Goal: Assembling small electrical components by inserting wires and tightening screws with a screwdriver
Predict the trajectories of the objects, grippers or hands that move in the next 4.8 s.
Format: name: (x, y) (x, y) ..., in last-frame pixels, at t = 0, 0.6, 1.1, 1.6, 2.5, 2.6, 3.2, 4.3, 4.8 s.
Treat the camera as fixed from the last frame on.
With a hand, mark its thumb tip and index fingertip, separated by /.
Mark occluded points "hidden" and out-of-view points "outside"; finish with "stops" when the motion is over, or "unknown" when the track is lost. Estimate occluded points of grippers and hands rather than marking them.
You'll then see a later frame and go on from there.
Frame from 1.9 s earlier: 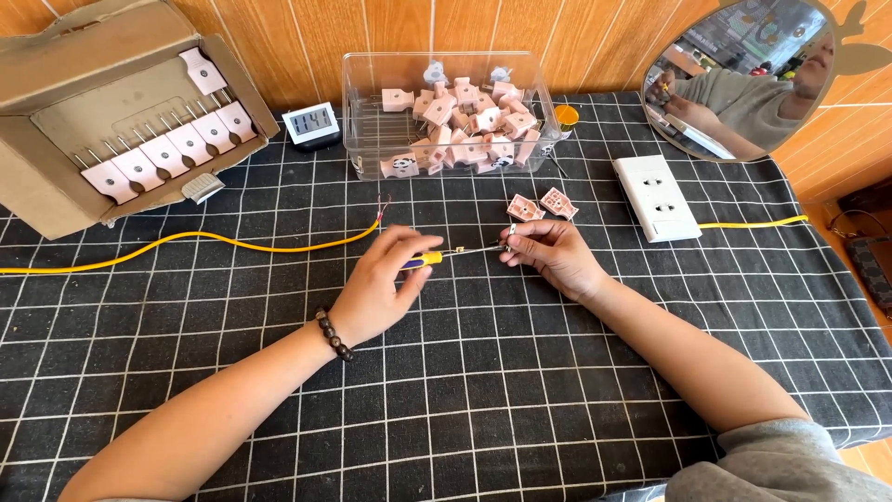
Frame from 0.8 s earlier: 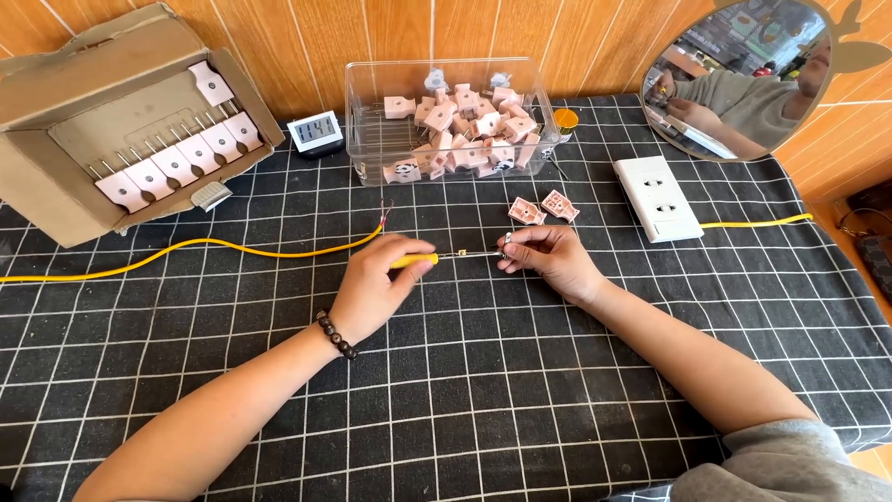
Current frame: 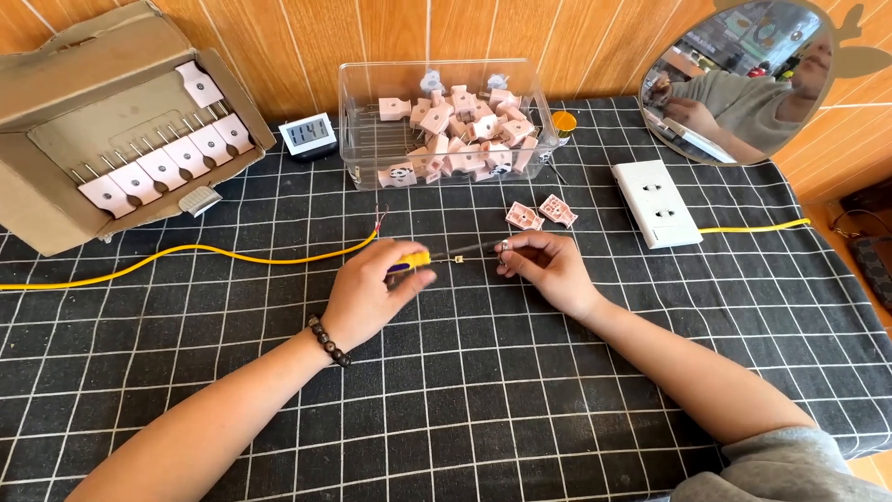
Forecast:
yellow-handled screwdriver: (429, 257) (443, 300) (463, 336) (434, 266) stops
metal plug pin with screw terminal: (503, 248) hidden hidden (494, 266) stops
metal plug pin with screw terminal: (454, 259) (454, 259) (474, 293) (510, 241) (506, 252) stops
left hand: (431, 267)/(427, 250) (436, 305)/(443, 274) (452, 339)/(471, 303) (425, 281)/(429, 252) (420, 272)/(434, 263) (419, 271)/(432, 263) (420, 271)/(432, 266) (415, 262)/(426, 253) (428, 271)/(432, 255)
right hand: (504, 258)/(498, 253) (494, 272)/(485, 262) (485, 298)/(479, 290) (511, 244)/(508, 243) (510, 250)/(503, 247) (511, 250)/(503, 247) (507, 253)/(503, 251) stops

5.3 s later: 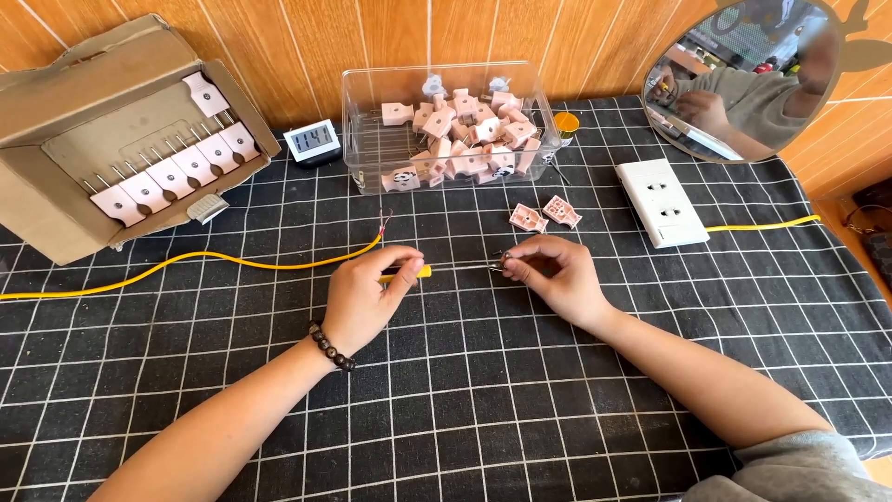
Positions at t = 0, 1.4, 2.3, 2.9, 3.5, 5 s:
yellow cable with stripped end: (202, 254) (202, 254) (197, 249) (241, 308) (250, 317) (251, 313)
metal plug pin with screw terminal: (498, 271) (498, 271) (498, 271) (498, 271) (478, 281) (484, 266)
metal plug pin with screw terminal: (503, 261) (489, 305) stops
left hand: (418, 257)/(422, 256) (412, 271)/(412, 256) (365, 250)/(351, 240) (440, 303)/(445, 297) (450, 316)/(459, 301) (444, 306)/(457, 297)
right hand: (507, 265)/(508, 258) (733, 272)/(725, 254) unknown

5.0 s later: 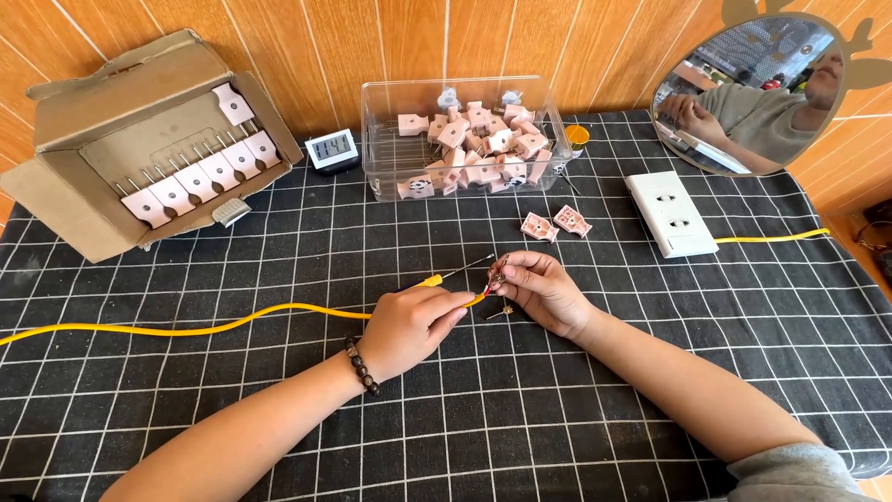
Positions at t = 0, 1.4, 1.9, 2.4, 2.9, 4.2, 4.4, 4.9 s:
yellow cable with stripped end: (282, 307) (274, 290) (269, 282) (284, 313) (286, 307) stops
left hand: (460, 308)/(473, 299) (451, 312)/(468, 307) (447, 314)/(464, 310) (462, 318)/(470, 310) (422, 275)/(436, 259) (438, 272)/(448, 263) (436, 267)/(449, 252) (439, 278)/(447, 270)

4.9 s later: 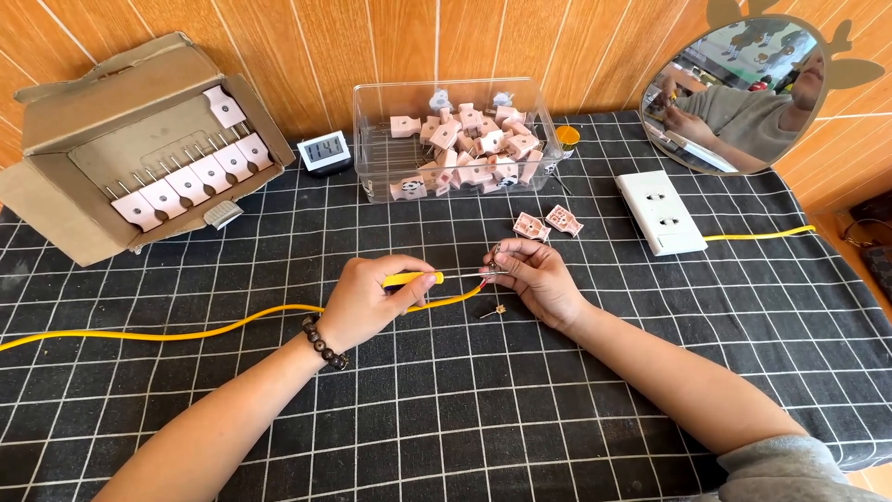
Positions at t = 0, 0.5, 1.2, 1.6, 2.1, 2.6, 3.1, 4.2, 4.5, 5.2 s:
yellow-handled screwdriver: (440, 278) (437, 265) (430, 270) (427, 270) (433, 272) (431, 278) (426, 283) (442, 321) (435, 313) (439, 319)
left hand: (429, 280)/(436, 272) (425, 271)/(434, 252) (420, 268)/(425, 263) (418, 265)/(420, 270) (420, 280)/(428, 271) (432, 289)/(428, 267) (427, 292)/(421, 273) (436, 324)/(441, 308) (431, 317)/(437, 304) (431, 319)/(437, 307)

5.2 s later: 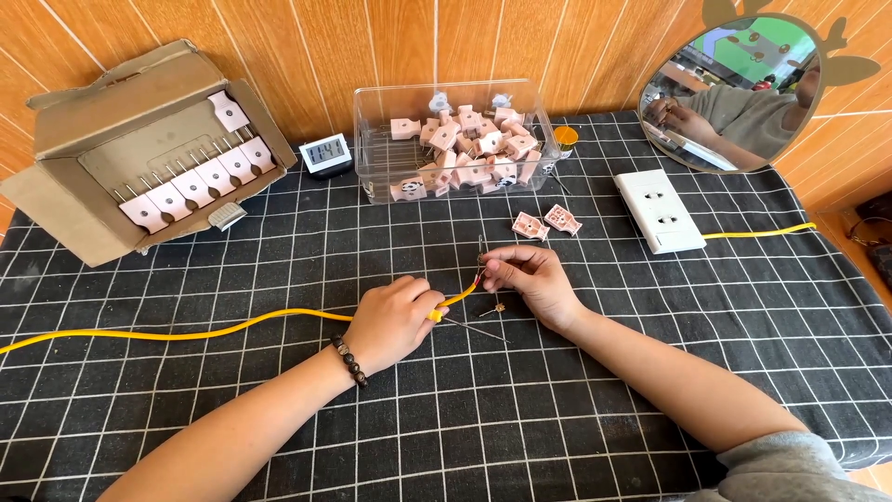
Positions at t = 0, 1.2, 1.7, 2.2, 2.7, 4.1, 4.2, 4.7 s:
metal plug pin with screw terminal: (495, 310) (495, 310) (491, 311) (496, 258) stops
right hand: (490, 262)/(484, 258) (494, 266)/(487, 264) (494, 324)/(488, 309) (504, 257)/(499, 253) (499, 259)/(496, 255) (501, 265)/(497, 260) stops

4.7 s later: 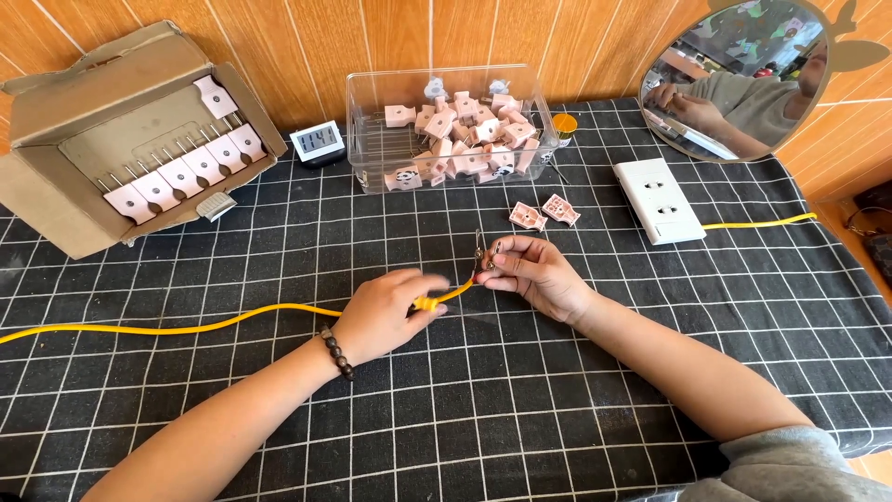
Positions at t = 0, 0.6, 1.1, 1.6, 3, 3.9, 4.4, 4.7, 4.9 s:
yellow-handled screwdriver: (432, 304) (426, 264) (421, 265) (424, 283) (420, 268) (421, 267) (422, 271) (419, 271) (430, 277)
left hand: (433, 308)/(444, 288) (416, 262)/(423, 252) (411, 256)/(413, 259) (420, 281)/(428, 262) (409, 271)/(418, 258) (414, 272)/(421, 267) (415, 279)/(419, 270) (413, 279)/(417, 269) (418, 287)/(426, 278)

